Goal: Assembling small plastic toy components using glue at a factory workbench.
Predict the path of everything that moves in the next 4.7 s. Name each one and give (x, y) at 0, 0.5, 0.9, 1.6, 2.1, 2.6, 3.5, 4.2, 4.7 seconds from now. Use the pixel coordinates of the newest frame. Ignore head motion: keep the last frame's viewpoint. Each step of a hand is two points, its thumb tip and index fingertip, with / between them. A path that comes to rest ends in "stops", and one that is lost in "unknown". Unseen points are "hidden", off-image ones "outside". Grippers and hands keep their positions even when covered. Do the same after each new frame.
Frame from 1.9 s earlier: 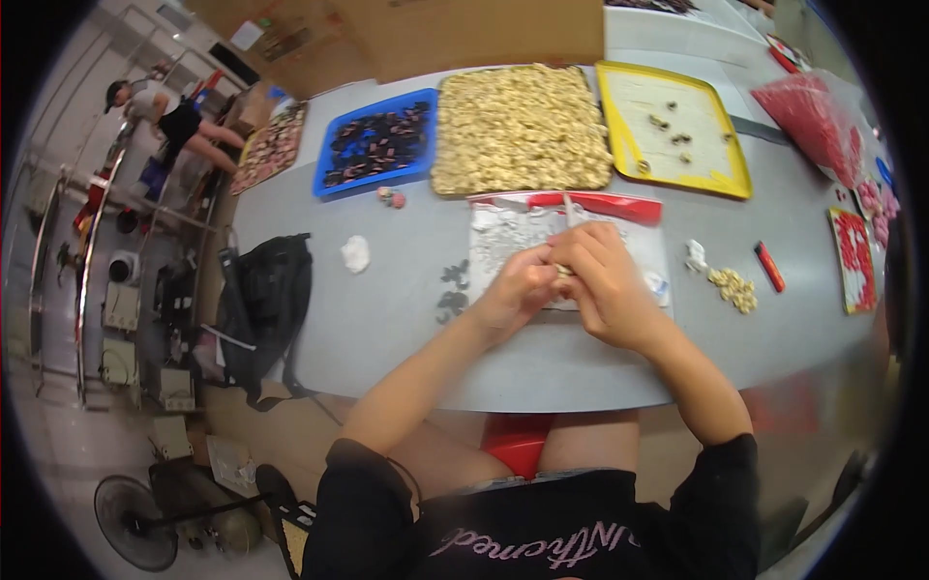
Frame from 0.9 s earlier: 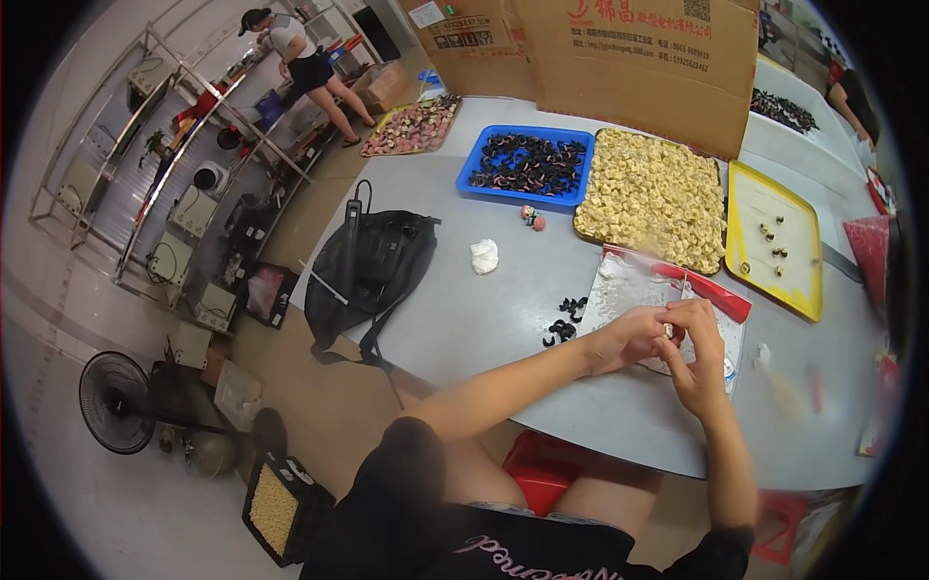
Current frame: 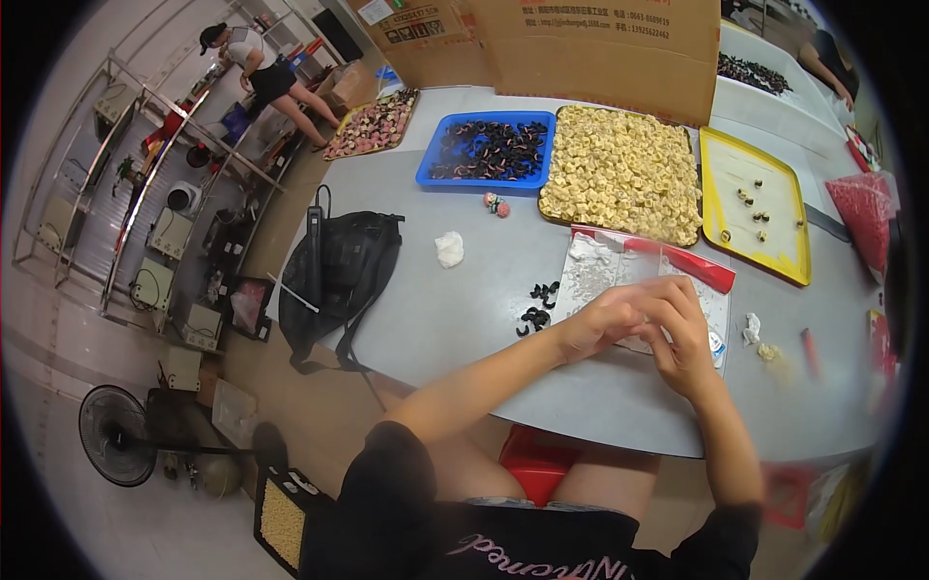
left hand: (637, 317)/(673, 298) (637, 316)/(673, 294) (640, 316)/(675, 295) (639, 316)/(674, 296) (639, 318)/(673, 299) (630, 308)/(656, 295) (637, 310)/(663, 297) (630, 302)/(653, 287) (631, 304)/(653, 284)

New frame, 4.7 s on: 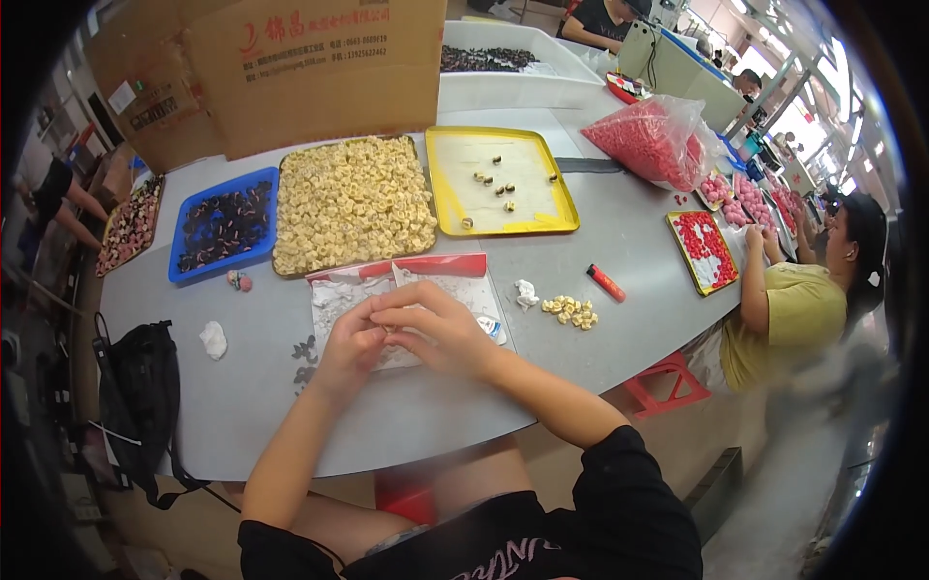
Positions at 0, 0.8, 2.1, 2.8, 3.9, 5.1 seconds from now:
cream and black toy assembly: (388, 329) (372, 312) (413, 363) (420, 379) (421, 386) (433, 376)
left hand: (380, 331)/(402, 301) (377, 323)/(365, 304) (429, 384)/(408, 361) (441, 399)/(415, 375) (444, 403)/(415, 378) (435, 380)/(431, 365)
right hand: (393, 339)/(381, 317) (392, 315)/(382, 315) (421, 370)/(403, 370) (434, 394)/(415, 388) (437, 407)/(419, 395) (464, 238)/(459, 253)

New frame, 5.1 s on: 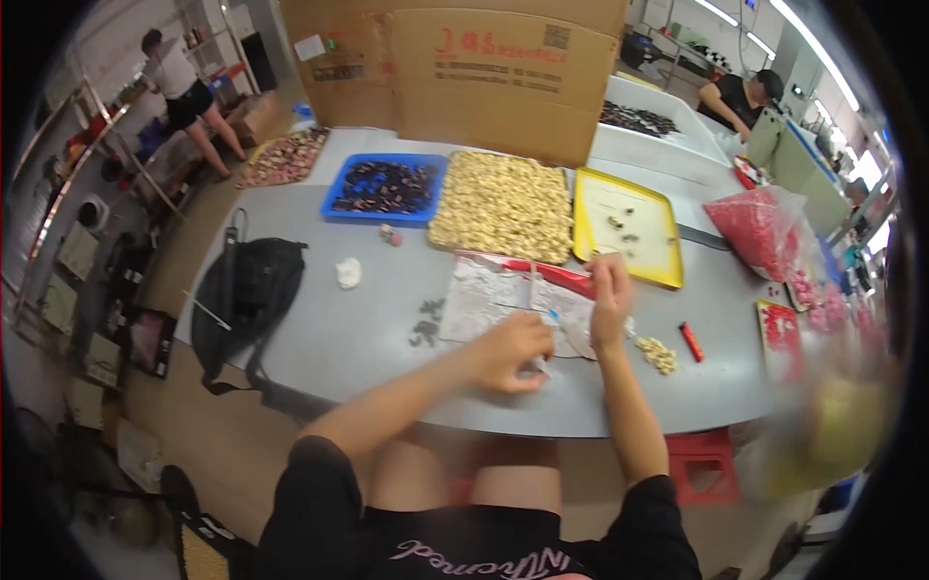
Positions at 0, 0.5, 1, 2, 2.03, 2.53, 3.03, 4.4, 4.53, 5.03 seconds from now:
glue bottle with blue nozzle: (579, 335) (585, 334) (576, 333) (593, 263) (596, 263) (609, 256) (622, 256) (599, 274) stops
left hand: (539, 372)/(542, 357) (434, 308)/(436, 293) (425, 314)/(423, 305) (542, 304)/(548, 297) (548, 306)/(553, 299) (546, 332)/(553, 324) (543, 324)/(557, 311) (548, 317)/(534, 289) (548, 318)/(536, 290) (551, 320)/(540, 293)
right hand: (601, 263)/(594, 275) (582, 343)/(597, 320) (578, 354)/(588, 327) (605, 258)/(578, 245) (607, 257)/(581, 245) (622, 250)/(604, 242) (639, 253)/(619, 240) (613, 256)/(593, 254) (613, 256)/(593, 254) (610, 256)/(593, 263)

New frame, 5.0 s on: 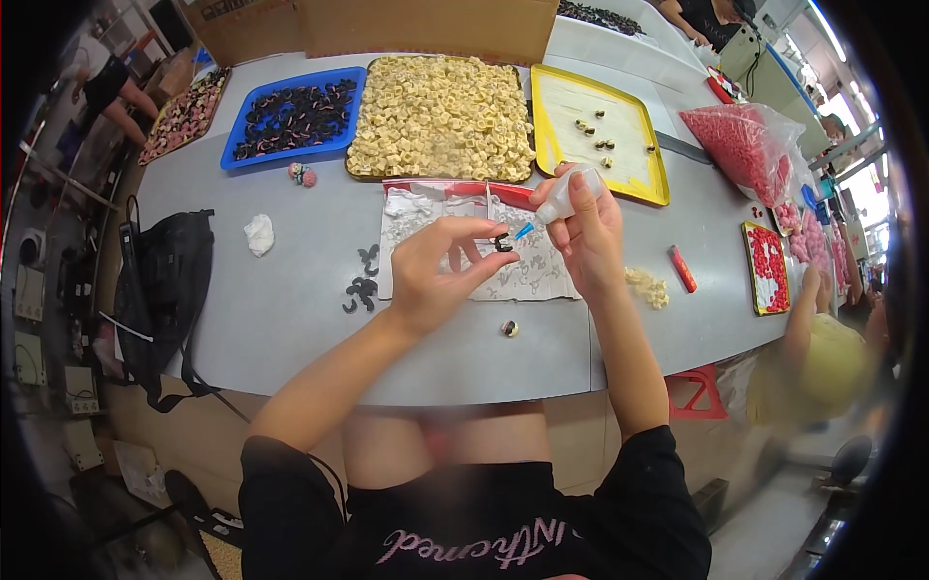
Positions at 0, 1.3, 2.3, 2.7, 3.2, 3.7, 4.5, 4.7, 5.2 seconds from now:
glue bottle with blue nozzle: (568, 196) hidden (582, 196) (597, 183) (583, 220) (554, 265) stops
black C-shaped plastic piece: (502, 242) (507, 248) (506, 250) (499, 246) (471, 223) (483, 227) (487, 234) stops
small cream plastic toy piece: hidden hidden hidden hidden hidden hidden hidden (635, 280) (636, 250)
left hand: (510, 259)/(492, 227) (511, 262)/(494, 230) (513, 264)/(495, 228) (505, 262)/(486, 228) (478, 235)/(455, 207) (486, 241)/(471, 213) (491, 247)/(479, 223) (495, 251)/(485, 229) (498, 252)/(488, 230)

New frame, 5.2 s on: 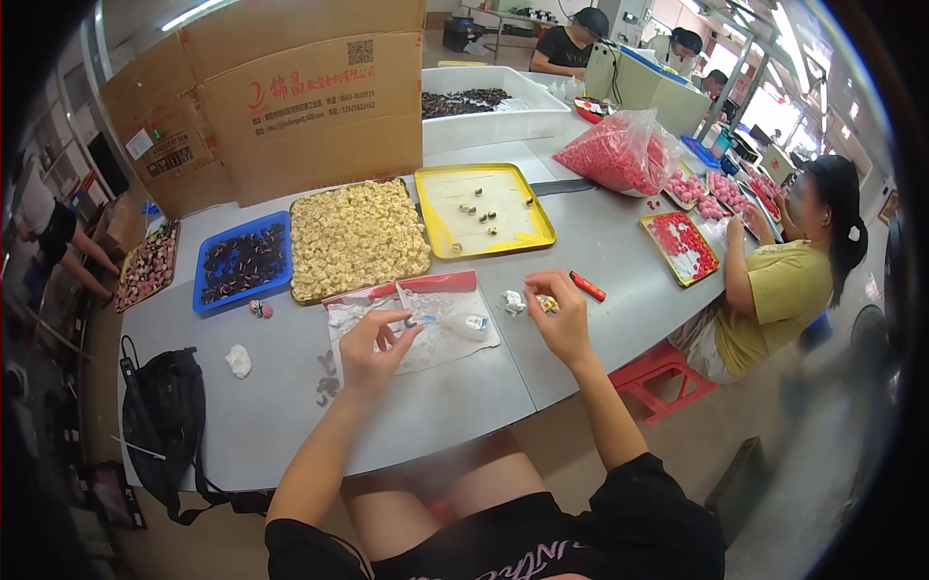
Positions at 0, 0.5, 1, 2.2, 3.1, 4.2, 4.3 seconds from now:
small cream plastic toy piece: (531, 289) (416, 273) (420, 288) (413, 295) (414, 303) stops
left hand: (419, 330)/(404, 316) (409, 328)/(395, 313) (406, 326)/(390, 308) (408, 327)/(393, 311) (410, 326)/(395, 310) (404, 322)/(389, 304) (404, 322)/(390, 304)
right hand: (533, 294)/(535, 284) (417, 281)/(415, 263) (421, 293)/(418, 283) (414, 302)/(413, 288) (416, 303)/(413, 294) stops

